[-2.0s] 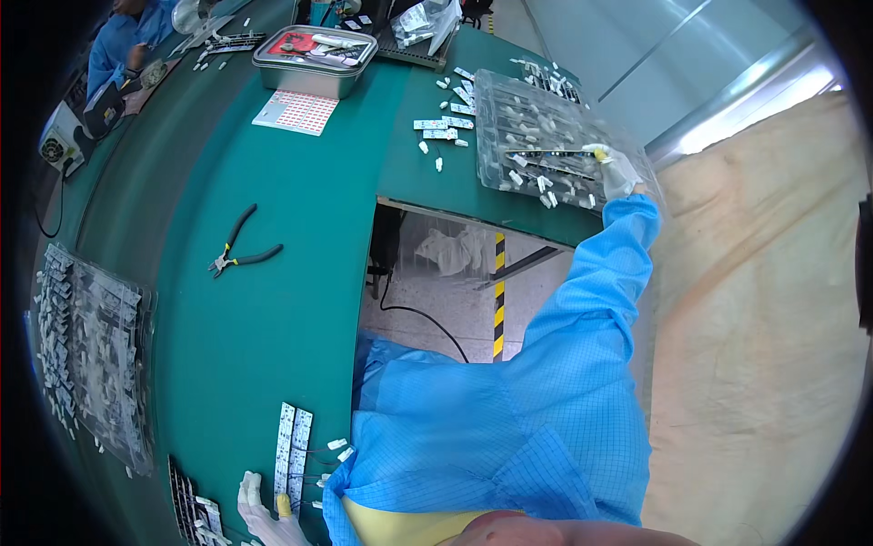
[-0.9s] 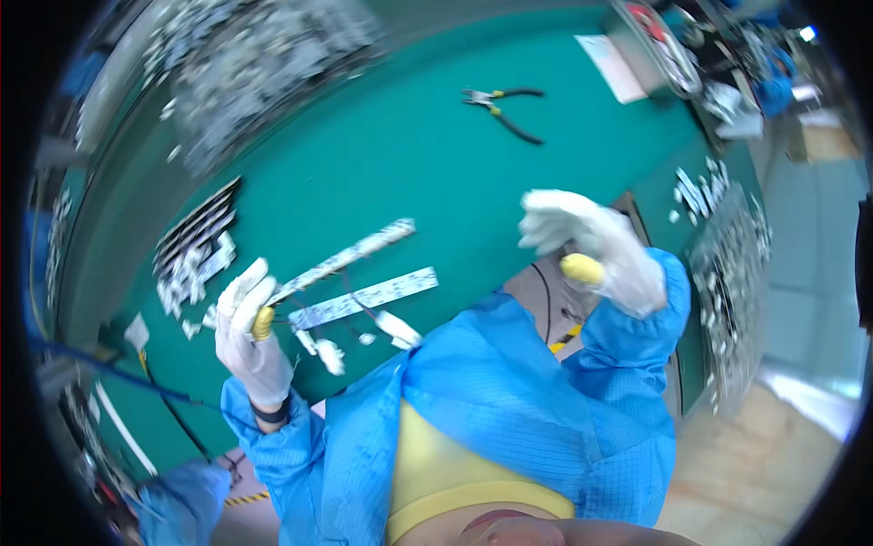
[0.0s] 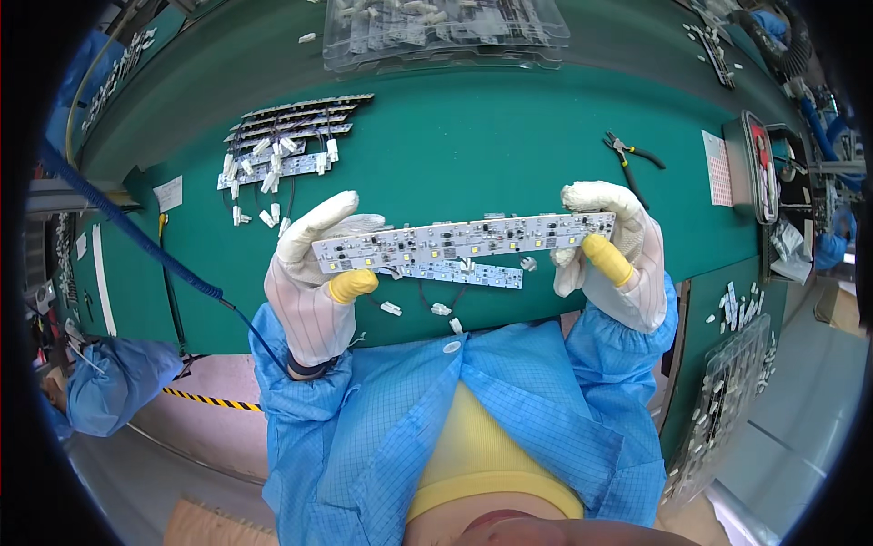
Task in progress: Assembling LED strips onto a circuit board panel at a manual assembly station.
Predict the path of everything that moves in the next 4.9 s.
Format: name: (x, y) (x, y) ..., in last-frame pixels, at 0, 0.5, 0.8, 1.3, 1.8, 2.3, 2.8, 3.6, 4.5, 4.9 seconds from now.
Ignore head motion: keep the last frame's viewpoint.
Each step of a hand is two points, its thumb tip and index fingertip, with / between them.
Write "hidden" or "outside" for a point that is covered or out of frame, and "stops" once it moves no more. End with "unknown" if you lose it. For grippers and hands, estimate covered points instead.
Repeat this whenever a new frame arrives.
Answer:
white LED strip board with wired connectors: (467, 239) (469, 225) (449, 226) (503, 210) (509, 216) (489, 221) (462, 223) (461, 213) (443, 207) (456, 216)
left hand: (377, 289)/(335, 197) (422, 254)/(354, 154) (383, 242)/(339, 134) (401, 275)/(382, 187) (400, 290)/(379, 201) (380, 271)/(353, 196) (327, 246)/(310, 193) (312, 219)/(306, 178) (333, 260)/(311, 187) (318, 219)/(311, 163)
right hand: (587, 240)/(572, 194) (568, 246)/(571, 209) (559, 257)/(564, 217) (643, 205)/(613, 152) (658, 211)/(629, 155) (637, 217)/(614, 164) (598, 228)/(585, 179) (600, 239)/(580, 181) (595, 198)/(571, 154) (591, 250)/(575, 187)

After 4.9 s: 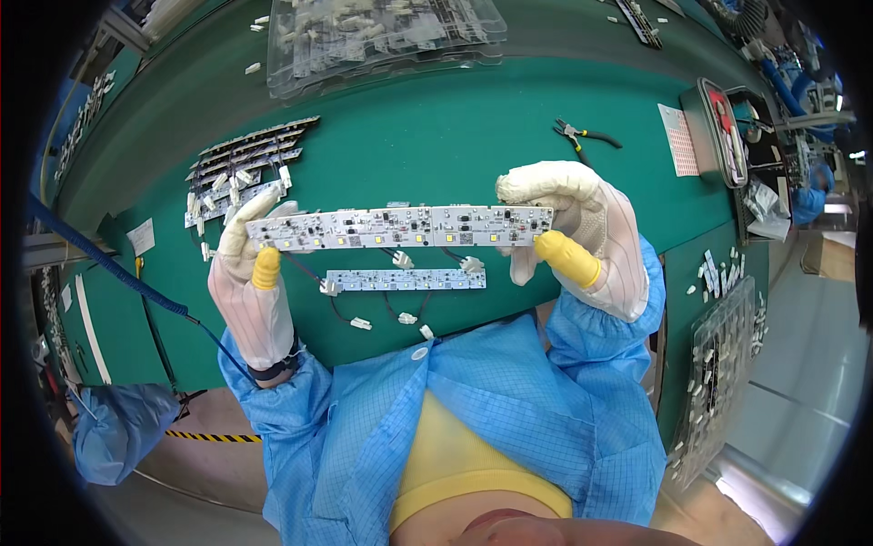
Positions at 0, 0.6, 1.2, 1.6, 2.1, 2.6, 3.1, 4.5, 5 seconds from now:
white LED strip board with wired connectors: (402, 227) (400, 223) (399, 223) (401, 223) (382, 213) (381, 219) (392, 210) (261, 128) (259, 124)
white LED strip board with wired connectors: (406, 280) (406, 280) (406, 280) (406, 280) (406, 280) (406, 280) (406, 280) (403, 285) (368, 225)
left hand: (271, 247)/(265, 193) (271, 283)/(258, 213) (274, 300)/(264, 219) (292, 305)/(271, 223) (262, 233)/(258, 194) (255, 234)/(251, 190) (275, 292)/(269, 224) (197, 134)/(201, 127) (248, 252)/(305, 179)
right hand: (534, 242)/(512, 181) (542, 211)/(518, 162) (541, 192)/(519, 143) (553, 192)/(507, 135) (520, 225)/(490, 165) (525, 232)/(492, 176) (513, 152)/(492, 133) (470, 297)/(451, 255) (519, 201)/(512, 171)

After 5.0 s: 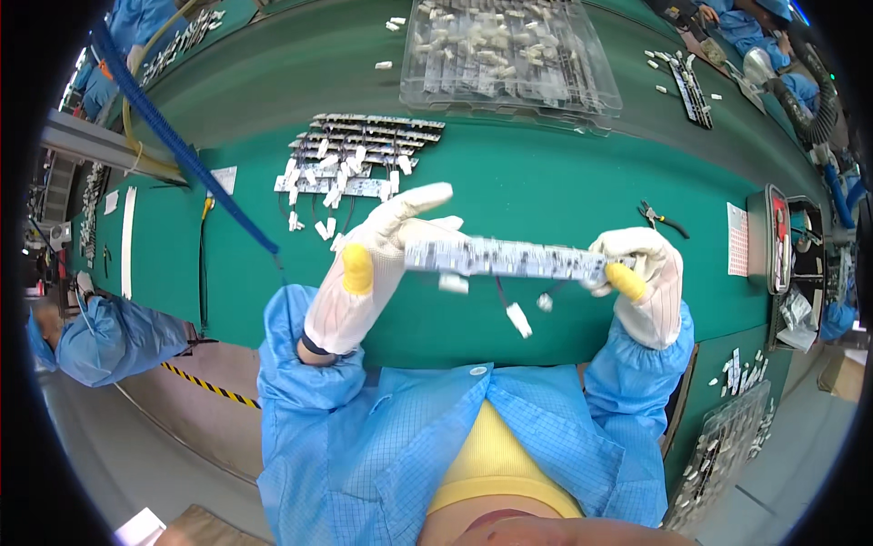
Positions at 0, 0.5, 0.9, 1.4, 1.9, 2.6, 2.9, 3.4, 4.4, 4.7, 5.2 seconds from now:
white LED strip board with wired connectors: (506, 259) (532, 255) (527, 261) (522, 260) (477, 219) (491, 216) (461, 226) (462, 211) (530, 273) (529, 268) (519, 263)
bunch of LED strip boards: (690, 93) (690, 93) (690, 93) (690, 93) (690, 93) (669, 69) (683, 80) (532, 259) (527, 240) stops
left hand: (390, 245)/(440, 195) (461, 292)/(448, 237) (454, 305)/(442, 239) (400, 273)/(387, 222) (383, 215)/(378, 187) (410, 207)/(410, 190) (359, 233)/(362, 208) (314, 236)/(330, 190) (443, 302)/(428, 240) (430, 281)/(419, 237) (392, 255)/(387, 219)
right hand: (611, 271)/(611, 244) (660, 237)/(650, 204) (662, 256)/(650, 219) (631, 270)/(626, 236) (644, 131)/(672, 122) (670, 103)/(666, 89) (683, 91)/(676, 81) (564, 275)/(555, 263) (654, 257)/(639, 227) (652, 258)/(634, 229) (622, 271)/(614, 237)

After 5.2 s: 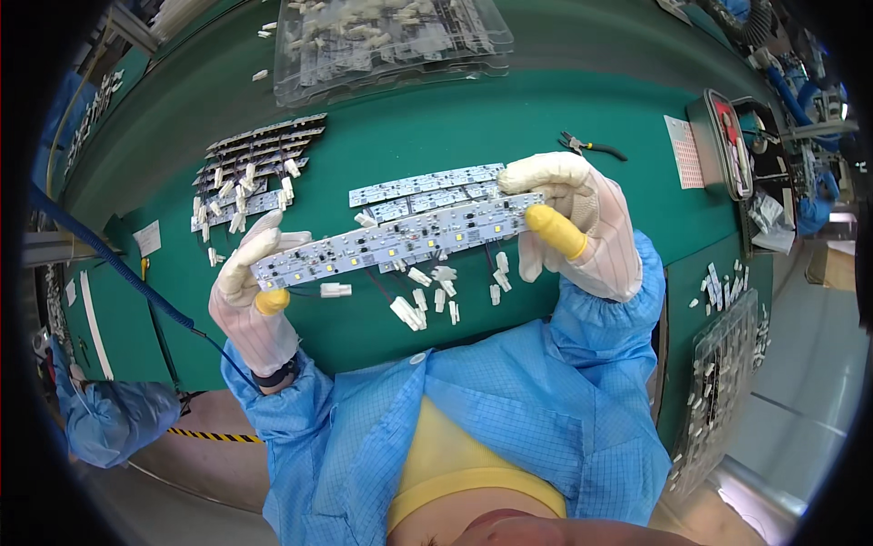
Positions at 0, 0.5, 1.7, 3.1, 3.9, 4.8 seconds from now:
white LED strip board with wired connectors: (400, 239) (404, 224) (374, 244) (389, 254) (384, 259) (391, 244)
black and yellow cutting pliers: (587, 147) (587, 147) (587, 147) (517, 236) (538, 229) (589, 151)
left hand: (280, 268)/(270, 232) (263, 247)/(277, 219) (227, 285)/(254, 237) (290, 263)/(302, 237) (269, 271)/(275, 241) (289, 251)/(293, 226)
right hand: (528, 214)/(512, 178) (529, 225)/(497, 184) (547, 236)/(516, 141) (515, 250)/(525, 211) (538, 252)/(547, 192) (588, 164)/(599, 141)

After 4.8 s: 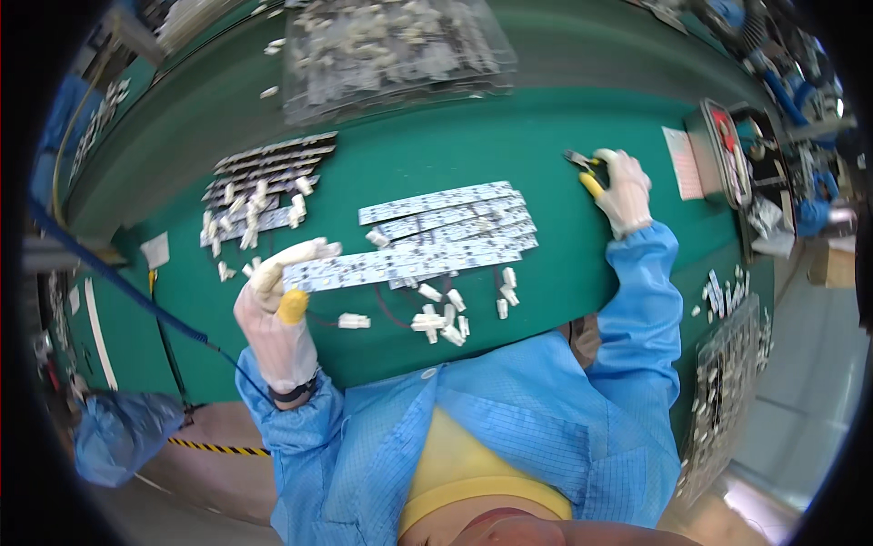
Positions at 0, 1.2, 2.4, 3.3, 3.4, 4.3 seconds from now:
white LED strip board with wired connectors: (404, 262) (454, 257) (426, 266) (413, 265) (402, 273) (414, 264)
left hand: (306, 269)/(308, 244) (377, 327)/(351, 267) (320, 304)/(317, 268) (293, 311)/(290, 258) (277, 312)/(274, 253) (287, 286)/(299, 243)
right hand: (589, 179)/(600, 157) (570, 212)/(567, 180) (581, 227)/(551, 206) (531, 246)/(514, 211) (519, 255)/(502, 218) (530, 249)/(511, 222)

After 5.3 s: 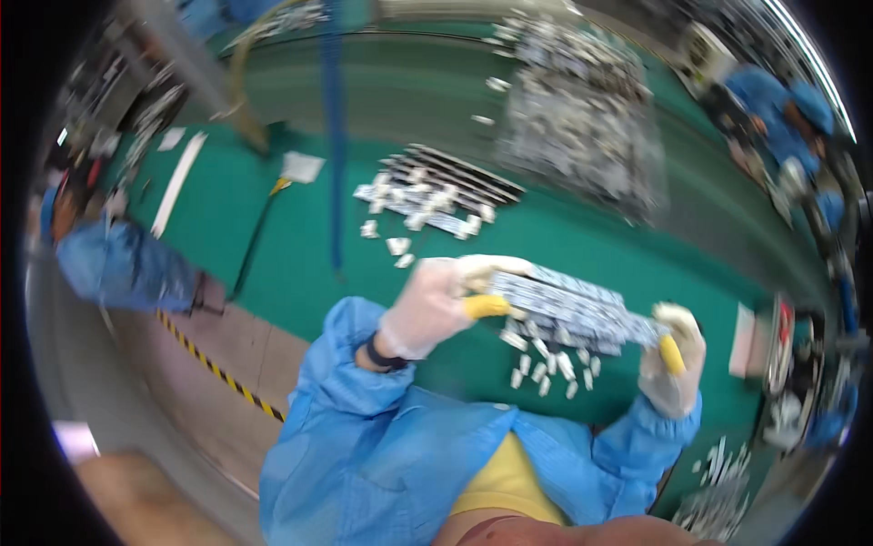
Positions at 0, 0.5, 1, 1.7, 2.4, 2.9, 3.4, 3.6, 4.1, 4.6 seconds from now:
white LED strip board with wired connectors: (576, 308) (600, 301) (594, 314) (587, 320) (582, 319) (574, 321) stops
left hand: (506, 305)/(517, 267) (532, 304)/(531, 266) (519, 320)/(523, 278) (517, 313)/(517, 278) (512, 306)/(512, 275) (498, 306)/(494, 269) (466, 276)/(471, 252) (467, 267)/(473, 255) (482, 282)/(485, 266) (494, 311)/(492, 275)
right hand: (652, 333)/(658, 311) (669, 318)/(670, 294) (662, 338)/(668, 313) (685, 343)/(669, 316) (684, 338)/(660, 315) (668, 341)/(656, 317) (655, 344)/(651, 314) (662, 347)/(645, 318) (668, 345)/(651, 323) (666, 340)/(657, 315)

